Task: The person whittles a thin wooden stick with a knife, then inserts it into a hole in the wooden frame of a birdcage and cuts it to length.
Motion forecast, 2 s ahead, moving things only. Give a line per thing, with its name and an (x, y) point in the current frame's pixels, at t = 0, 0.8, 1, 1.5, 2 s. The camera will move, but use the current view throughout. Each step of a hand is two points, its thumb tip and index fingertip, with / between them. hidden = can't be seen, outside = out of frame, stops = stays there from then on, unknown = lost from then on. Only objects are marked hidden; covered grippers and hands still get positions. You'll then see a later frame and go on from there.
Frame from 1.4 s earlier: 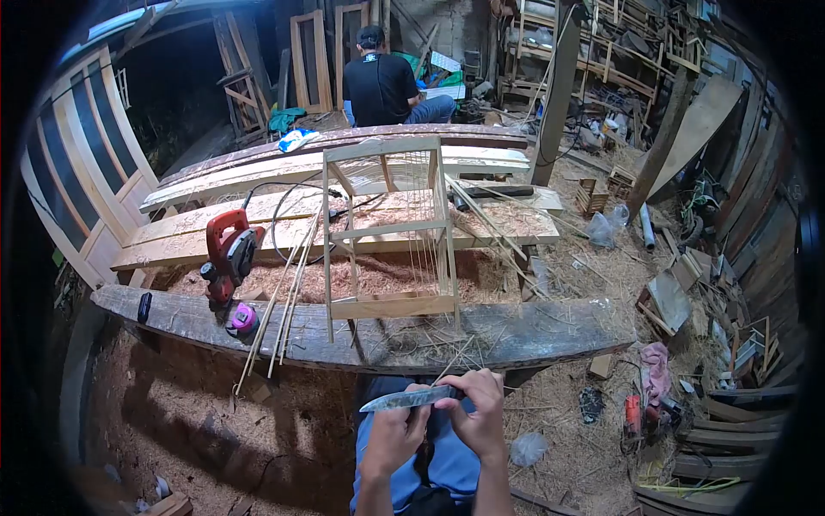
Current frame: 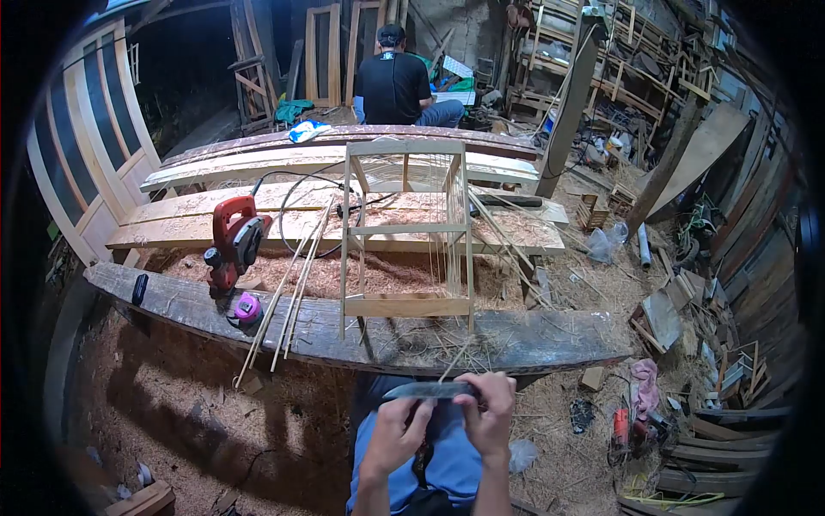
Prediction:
knife with steel blade: (438, 390) (417, 396) (427, 395) (449, 376) (498, 354)
thin wooden stick: (447, 370) (443, 372) (449, 372) (411, 371) (423, 376)
left hand: (428, 399)/(432, 392) (428, 395)/(431, 390) (431, 396)/(433, 391) (405, 386)/(414, 385) (408, 400)/(417, 401)
right hand: (445, 397)/(456, 381) (428, 403)/(438, 383) (438, 400)/(448, 383) (460, 382)/(469, 372) (510, 364)/(513, 362)

